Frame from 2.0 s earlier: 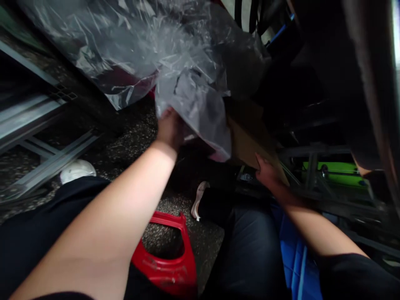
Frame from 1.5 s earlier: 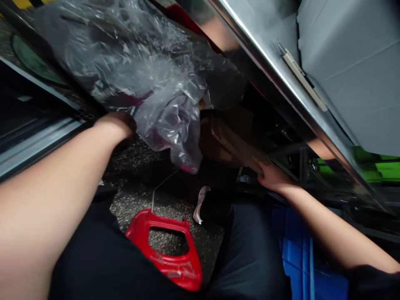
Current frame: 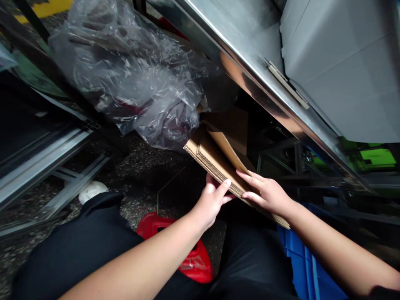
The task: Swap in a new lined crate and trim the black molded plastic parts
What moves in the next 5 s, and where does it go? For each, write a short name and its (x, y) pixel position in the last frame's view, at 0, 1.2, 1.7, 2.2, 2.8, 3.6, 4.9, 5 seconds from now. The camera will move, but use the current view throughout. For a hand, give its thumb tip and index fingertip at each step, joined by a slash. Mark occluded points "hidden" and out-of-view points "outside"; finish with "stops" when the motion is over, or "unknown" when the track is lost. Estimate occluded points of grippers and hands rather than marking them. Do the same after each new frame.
stack of cardboard sheets: (230, 171) (227, 170) (226, 169) (225, 170) (225, 168) stops
left hand: (229, 180)/(220, 165) (226, 180)/(216, 165) (225, 181)/(217, 165) (225, 180)/(217, 165) (224, 179)/(218, 164) (223, 180)/(217, 165) (221, 176)/(216, 161) (222, 176)/(217, 162)
right hand: (244, 194)/(237, 172) (250, 187)/(232, 174) (241, 192)/(234, 172) (247, 185)/(229, 170) (238, 187)/(231, 171) (243, 184)/(225, 175) (233, 193)/(224, 172) (234, 192)/(224, 171)

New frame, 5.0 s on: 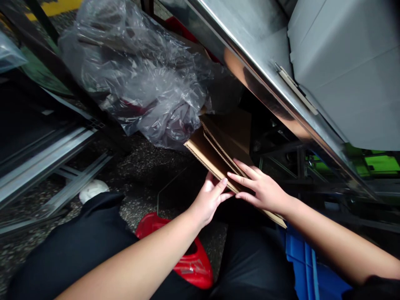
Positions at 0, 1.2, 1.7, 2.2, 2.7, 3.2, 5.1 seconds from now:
stack of cardboard sheets: (227, 169) (230, 168) (267, 181) (353, 68) outside outside (188, 12)
left hand: (226, 179)/(221, 164) (220, 169)/(216, 152) (243, 238)/(222, 189) unknown
right hand: (238, 195)/(228, 174) (260, 201)/(243, 189) unknown

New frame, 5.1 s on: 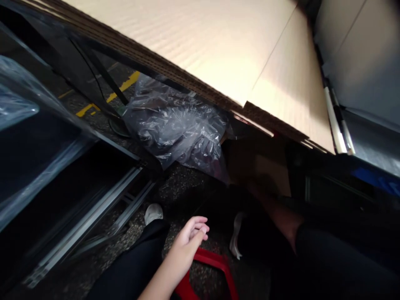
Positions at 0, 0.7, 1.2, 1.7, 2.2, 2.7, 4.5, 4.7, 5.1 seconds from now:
stack of cardboard sheets: (212, 54) (212, 54) (212, 54) (212, 54) (212, 54) (212, 54) (212, 54) (212, 54) (164, 17)
left hand: (205, 227)/(206, 223) (198, 253)/(161, 198) unknown

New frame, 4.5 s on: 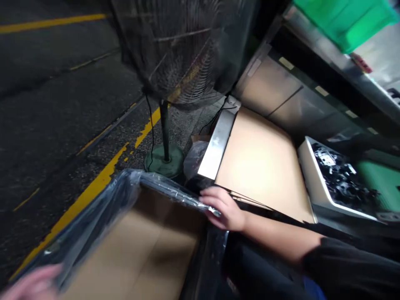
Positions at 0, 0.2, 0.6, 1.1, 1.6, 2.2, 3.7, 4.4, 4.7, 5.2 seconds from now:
stack of cardboard sheets: (262, 167) (262, 167) (266, 160) (290, 151) (290, 146) (290, 149) (289, 147) stops
right hand: (204, 207)/(197, 192) (255, 211)/(248, 189) (288, 202)/(277, 177) (370, 183)/(354, 160) (374, 193)/(365, 170) (371, 186)/(370, 170) (359, 193)/(357, 178) (358, 191)/(357, 180) (360, 190)/(358, 180) (360, 187)/(358, 180)

